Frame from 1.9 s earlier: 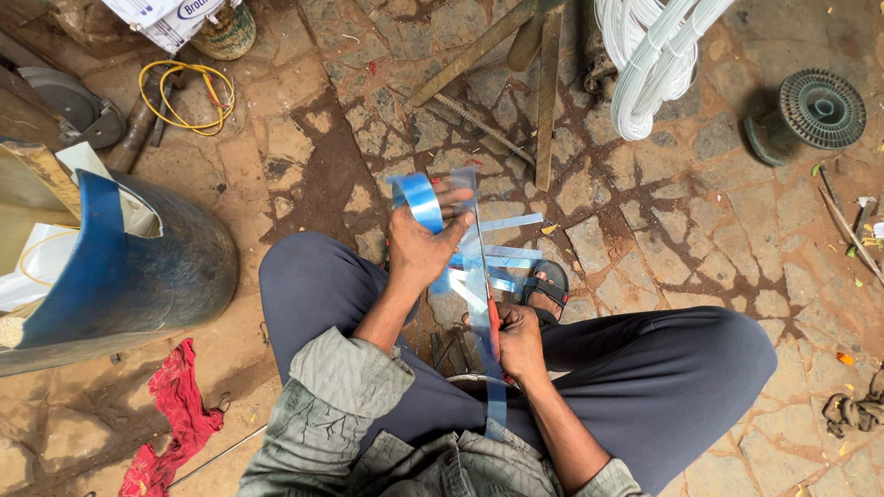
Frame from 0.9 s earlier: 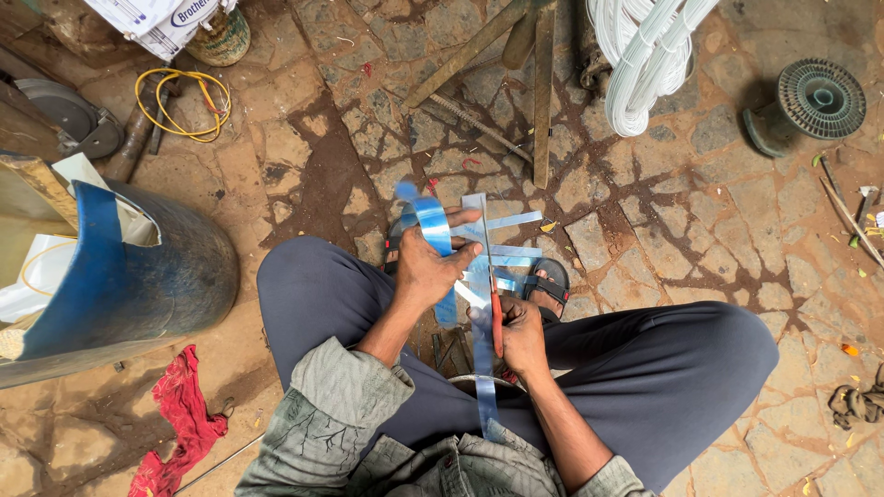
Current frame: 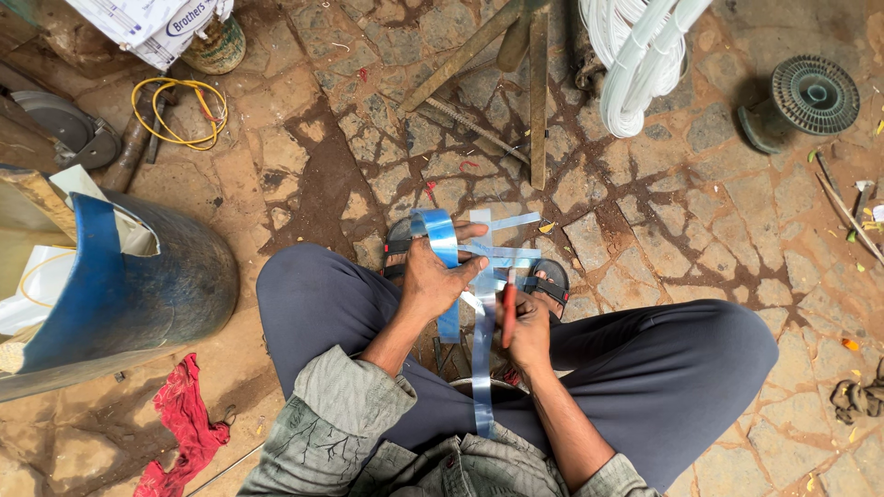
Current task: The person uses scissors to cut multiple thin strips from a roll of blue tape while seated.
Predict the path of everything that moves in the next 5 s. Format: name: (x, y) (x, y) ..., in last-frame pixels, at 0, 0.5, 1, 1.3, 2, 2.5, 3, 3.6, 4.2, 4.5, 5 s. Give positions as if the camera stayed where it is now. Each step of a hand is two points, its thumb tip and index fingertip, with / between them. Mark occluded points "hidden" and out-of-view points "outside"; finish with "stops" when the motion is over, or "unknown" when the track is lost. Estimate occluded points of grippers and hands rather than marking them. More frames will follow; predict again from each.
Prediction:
red-handled scissors: (511, 280) (510, 235) (482, 237) (465, 232) (534, 145) (496, 282) (488, 286) (493, 280) stops
bunch of blue plastic strips: (442, 240) (394, 212) (385, 196) (400, 201) (410, 213) (409, 210) (410, 211) (417, 217) (429, 224) stops
translucent blue plastic strip: (483, 320) (496, 295) hidden hidden hidden hidden hidden hidden hidden hidden hidden
translucent blue plastic strip: hidden hidden hidden hidden (473, 189) (439, 178) (440, 182) (444, 181) (456, 182) (460, 184) (464, 190)
left hand: (483, 263)/(480, 231) (432, 194)/(423, 183) (345, 169)/(391, 154) (380, 168)/(407, 169) (458, 218)/(451, 210) (459, 219)/(453, 192) (461, 224)/(456, 196) (468, 235)/(462, 200) (475, 241)/(466, 196) (472, 234)/(466, 198) (476, 240)/(470, 205)
right hand: (492, 305)/(496, 308) (493, 246)/(492, 239) (482, 246)/(486, 251) (467, 242)/(472, 243) (499, 162)/(501, 173) (483, 321)/(481, 317) (468, 323)/(485, 326) (474, 318)/(497, 327) (476, 314)/(499, 327) (476, 313)/(494, 325) (475, 312)/(492, 324)

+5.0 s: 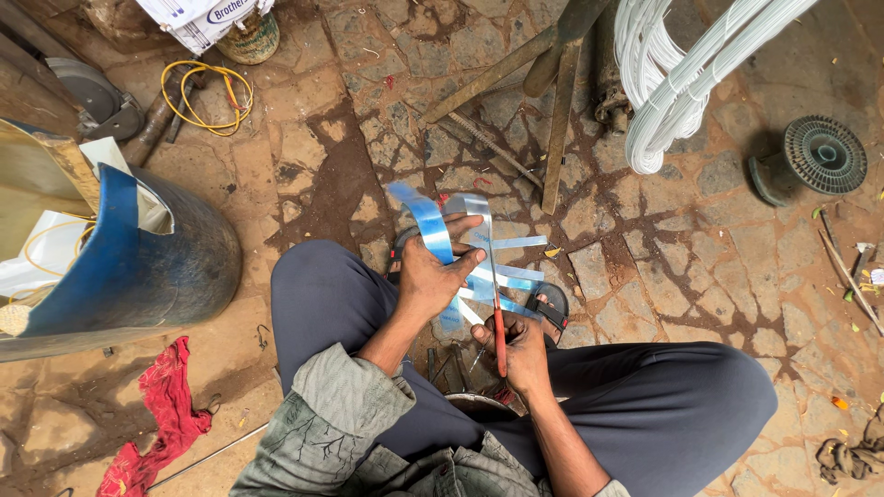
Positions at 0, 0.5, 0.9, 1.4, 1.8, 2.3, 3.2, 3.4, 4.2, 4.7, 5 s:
bunch of blue plastic strips: (434, 232) (431, 218) (435, 220) (442, 230) (443, 223) (447, 231) (439, 229) (431, 211) (435, 215) (438, 228) (432, 215)
translucent blue plastic strip: (475, 207) (477, 206) (483, 224) (485, 230) (487, 238) (489, 262) (484, 271) (479, 279) (479, 302) (479, 305) (478, 311)
left hand: (481, 257)/(479, 222) (481, 239)/(477, 212) (485, 252)/(483, 222) (488, 248)/(486, 221) (489, 248)/(486, 218) (492, 258)/(488, 228) (484, 253)/(481, 225) (478, 232)/(473, 204) (479, 237)/(475, 208) (483, 248)/(480, 219) (477, 234)/(470, 204)

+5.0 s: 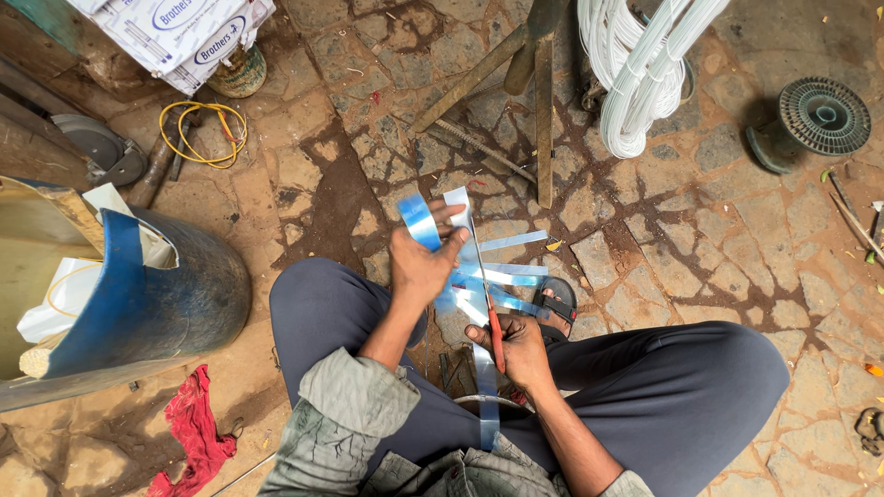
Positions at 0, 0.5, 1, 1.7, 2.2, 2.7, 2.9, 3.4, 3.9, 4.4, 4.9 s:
red-handled scissors: (489, 297) (489, 296) (495, 293) (535, 273) (500, 274) (478, 235) (490, 184) (562, 215) (494, 301) stops
bunch of blue plastic strips: (421, 224) (423, 230) (433, 240) (421, 241) (393, 236) (393, 228) (417, 228) (424, 238) (411, 225) (422, 228) (429, 234)
translucent blue plastic strip: (477, 312) (478, 315) (484, 319) (502, 314) hidden hidden hidden hidden hidden hidden hidden
translucent blue plastic strip: hidden hidden hidden hidden hidden (450, 257) (442, 213) (515, 226) (442, 190) (454, 200) (461, 207)
left hand: (467, 237)/(457, 209) (469, 242)/(464, 216) (478, 258)/(473, 226) (465, 244)/(457, 222) (372, 207)/(405, 192) (426, 213)/(436, 222) (455, 224)/(458, 237) (472, 238)/(472, 233) (462, 232)/(455, 206) (470, 239)/(466, 211) (476, 251)/(474, 219)
right hand: (469, 332)/(493, 349) (470, 330)/(492, 345) (474, 325)/(497, 343) (497, 299)/(499, 300) (496, 282)/(501, 286) (463, 250)/(478, 253) (468, 214)/(460, 215) (527, 232)/(527, 241) (478, 337)/(478, 334) (476, 337)/(489, 342) (480, 335)/(498, 343)

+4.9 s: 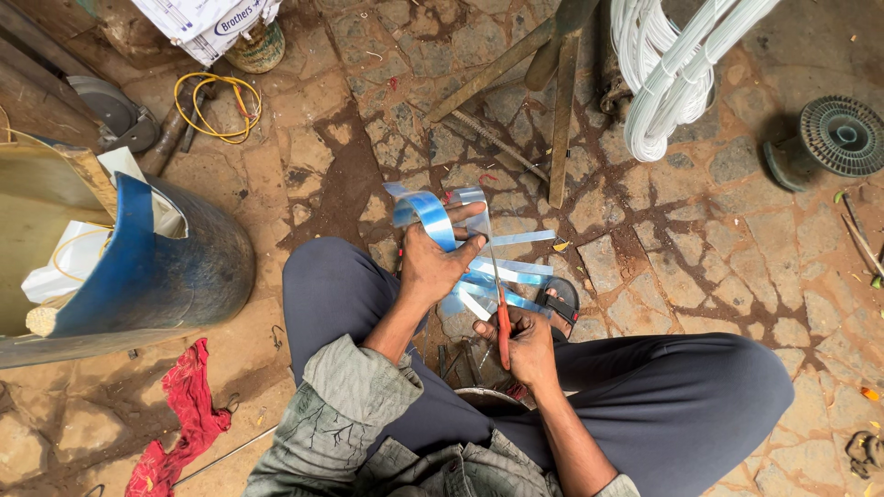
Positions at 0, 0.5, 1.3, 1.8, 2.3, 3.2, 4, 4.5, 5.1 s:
translucent blue plastic strip: (468, 196) (476, 195) (485, 195) (487, 195) (490, 200) (492, 201) (492, 202) (491, 218) (488, 234)
left hand: (481, 243)/(481, 210) (485, 252)/(484, 209) (490, 248)/(488, 217) (488, 228)/(484, 201) (492, 241)/(489, 214) (493, 241)/(490, 215) (494, 241)/(491, 210) (491, 237)/(488, 208) (489, 227)/(481, 199)

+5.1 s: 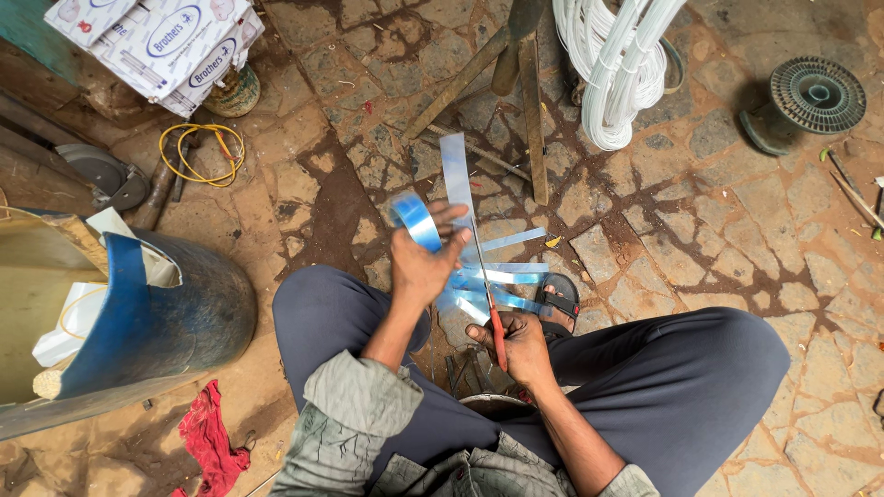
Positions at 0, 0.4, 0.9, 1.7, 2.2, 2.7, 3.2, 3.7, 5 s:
red-handled scissors: (490, 297) (491, 296) (490, 296) (495, 296) (495, 294) (498, 294) (533, 270) (498, 257) (556, 195)
bunch of blue plastic strips: (418, 224) (423, 231) (417, 222) (426, 236) (426, 232) (433, 242) (432, 243) (382, 241) (431, 237)
translucent blue plastic strip: (467, 242) (471, 255) (470, 267) (478, 278) (479, 287) (483, 297) (488, 287) hidden hidden
left hand: (467, 234)/(455, 209) (472, 246)/(465, 220) (463, 234)/(454, 205) (476, 256)/(471, 225) (471, 247)/(468, 219) (479, 261)/(476, 233) (480, 257)/(474, 231) (362, 215)/(401, 196) (476, 240)/(472, 235)
right hand: (471, 331)/(493, 347) (473, 330)/(493, 346) (473, 330)/(491, 347) (476, 327)/(496, 344) (477, 327)/(496, 343) (478, 324)/(497, 343) (491, 291)/(502, 274) (495, 266)/(494, 272) (519, 207)/(521, 211)

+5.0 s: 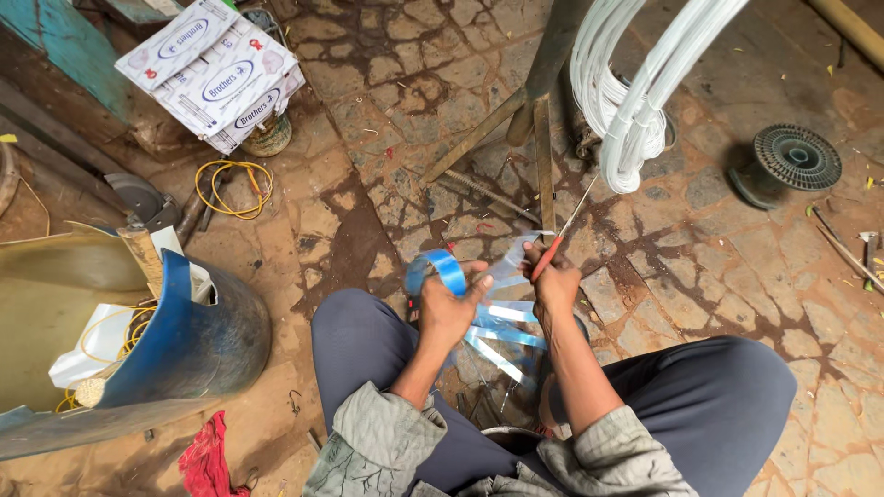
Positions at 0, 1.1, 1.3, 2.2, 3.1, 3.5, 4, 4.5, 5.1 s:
red-handled scissors: (561, 236) (502, 328) stops
bunch of blue plastic strips: (445, 269) (432, 252) (434, 256) (448, 257) (444, 256) (451, 264) (447, 255) (451, 264) (448, 257)
translucent blue plastic strip: (507, 262) (458, 229) (460, 233) (477, 228) (480, 226) (491, 242) (488, 243) (494, 255) (490, 271)
left hand: (488, 275)/(483, 270) (478, 273)/(476, 248) (479, 274)/(476, 247) (495, 292)/(488, 244) (490, 278)/(484, 246) (495, 290)/(491, 258) (492, 278)/(488, 252) (494, 289)/(490, 262) (492, 279)/(490, 249)
right hand: (526, 245)/(527, 250) (484, 362)/(500, 371) (485, 364)/(501, 373) (490, 356)/(512, 369) (490, 357)/(518, 373) (493, 352)/(516, 368) (491, 352)/(514, 369) (492, 350)/(508, 365) (489, 354)/(504, 368)

